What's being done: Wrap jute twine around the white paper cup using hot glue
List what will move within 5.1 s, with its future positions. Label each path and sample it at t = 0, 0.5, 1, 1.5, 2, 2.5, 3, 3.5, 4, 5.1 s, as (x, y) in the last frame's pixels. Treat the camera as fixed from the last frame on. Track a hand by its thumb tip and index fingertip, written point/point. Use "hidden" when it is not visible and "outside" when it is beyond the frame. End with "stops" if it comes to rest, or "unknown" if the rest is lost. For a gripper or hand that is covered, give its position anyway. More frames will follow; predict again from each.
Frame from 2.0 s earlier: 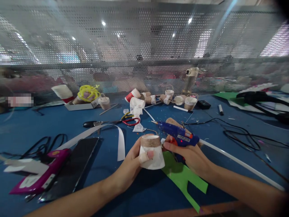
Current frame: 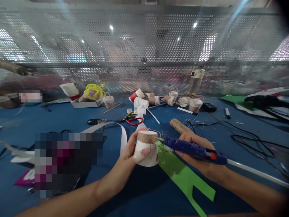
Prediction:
blue hot glue gun: (193, 151) (191, 154) (188, 160) (185, 156) (181, 155) (179, 151) (178, 152) (178, 149) (190, 143) (179, 147)
left hand: (150, 144)/(147, 129) (147, 146)/(144, 130) (147, 148)/(145, 134) (145, 146)/(143, 134) (143, 145)/(146, 134) (141, 142)/(146, 134) (144, 142)/(147, 133) (145, 143)/(151, 136) (145, 143)/(151, 136) (154, 146)/(149, 133)
right hand: (177, 151)/(188, 156) (179, 154)/(191, 157) (180, 157)/(192, 159) (181, 157)/(189, 157) (178, 156)/(187, 155) (179, 156)/(186, 153) (177, 157)/(185, 153) (180, 154)/(188, 152) (176, 147)/(185, 146) (161, 156)/(168, 150)

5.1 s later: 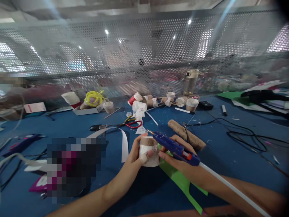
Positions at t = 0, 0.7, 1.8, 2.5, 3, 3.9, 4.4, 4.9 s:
white paper cup with twine band: (149, 151) (151, 153) (151, 156) (150, 156) (147, 152) (144, 150) stops
blue hot glue gun: (175, 148) (177, 140) (173, 144) (174, 148) (182, 148) (180, 153) stops
left hand: (152, 148)/(148, 136) (153, 150)/(150, 138) (154, 151)/(152, 137) (157, 157)/(152, 137) (144, 149)/(145, 133) (144, 148)/(141, 133) (145, 148)/(140, 133) (142, 145)/(139, 132)
right hand: (159, 157)/(166, 152) (163, 144)/(168, 147) (161, 148)/(169, 149) (159, 151)/(168, 153) (169, 150)/(177, 154) (175, 155)/(184, 155) (176, 154)/(184, 154) (176, 151)/(184, 153)

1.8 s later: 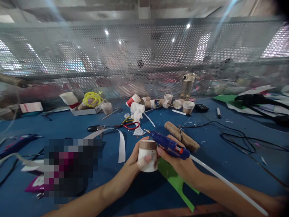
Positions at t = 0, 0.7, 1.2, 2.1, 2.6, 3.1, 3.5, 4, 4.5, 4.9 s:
white paper cup with twine band: (148, 156) (147, 156) (144, 152) (141, 151) (140, 150) (139, 149) (140, 152) (142, 151) (141, 150) (142, 154)
blue hot glue gun: (169, 145) (169, 149) (177, 149) (175, 154) (175, 154) (175, 153) (174, 153) (177, 153) (177, 151) (179, 153)
left hand: (150, 152)/(149, 138) (153, 157)/(149, 138) (141, 150)/(143, 134) (141, 148)/(138, 134) (142, 149)/(137, 134) (139, 146)/(136, 134) (140, 146)/(140, 135) (141, 146)/(145, 137) (140, 146)/(146, 137) (140, 147)/(144, 140)
right hand: (157, 149)/(164, 150) (155, 152)/(164, 154) (164, 150)/(172, 155) (171, 155)/(179, 156) (171, 155)/(179, 154) (172, 152)/(179, 153) (172, 155)/(180, 154) (174, 154)/(182, 154) (175, 153)/(183, 152) (168, 152)/(174, 153)

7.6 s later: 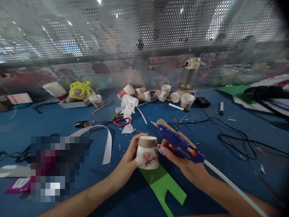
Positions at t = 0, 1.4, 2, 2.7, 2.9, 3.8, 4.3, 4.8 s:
white paper cup with twine band: (148, 153) (147, 157) (146, 158) (139, 150) (138, 149) (139, 151) stops
blue hot glue gun: (179, 143) (173, 143) (171, 146) (175, 144) (177, 147) (183, 158) (184, 161) (183, 161)
left hand: (148, 151)/(146, 136) (146, 157)/(145, 139) (150, 158)/(147, 138) (141, 151)/(139, 132) (138, 151)/(139, 134) (139, 152)/(142, 134) (139, 154)/(142, 134) (139, 154)/(143, 135)
right hand: (160, 147)/(164, 146) (157, 150)/(161, 142) (156, 150)/(161, 146) (159, 146)/(163, 138) unknown

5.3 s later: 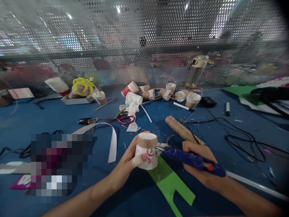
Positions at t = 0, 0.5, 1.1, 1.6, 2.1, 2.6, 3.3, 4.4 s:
white paper cup with twine band: (147, 151) (146, 149) (152, 154) (155, 157) (155, 158) (155, 153) (154, 155) (150, 157)
blue hot glue gun: (191, 160) (192, 157) (189, 155) (186, 143) (183, 144) (181, 155) (177, 157) (190, 166)
left hand: (146, 152)/(148, 132) (146, 149)/(148, 130) (152, 154)/(155, 138) (157, 158)/(158, 142) (158, 159)/(159, 142) (157, 150)/(161, 140) (156, 151)/(160, 141) (147, 152)/(156, 146)
right hand: (181, 161)/(195, 163) (180, 158)/(193, 162) (168, 157)/(171, 153) (168, 150)/(170, 153) (166, 151)/(168, 151) (161, 173)/(169, 151) (159, 171)/(164, 144) (170, 178)/(176, 157)

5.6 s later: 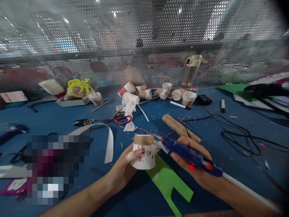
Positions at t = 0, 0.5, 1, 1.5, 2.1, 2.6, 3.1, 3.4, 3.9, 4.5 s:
white paper cup with twine band: (144, 152) (140, 145) (142, 147) stops
left hand: (142, 149)/(150, 141) (136, 140)/(143, 142) (137, 142)/(145, 133) (139, 142)/(146, 132) (140, 144)/(145, 133) (139, 145)/(145, 132) (140, 143)/(147, 133) (138, 142)/(146, 132) (140, 145)/(148, 136) (142, 144)/(148, 136)
right hand: (171, 154)/(181, 160) (172, 151)/(184, 155) (174, 154)/(185, 158) (175, 157)/(187, 159) stops

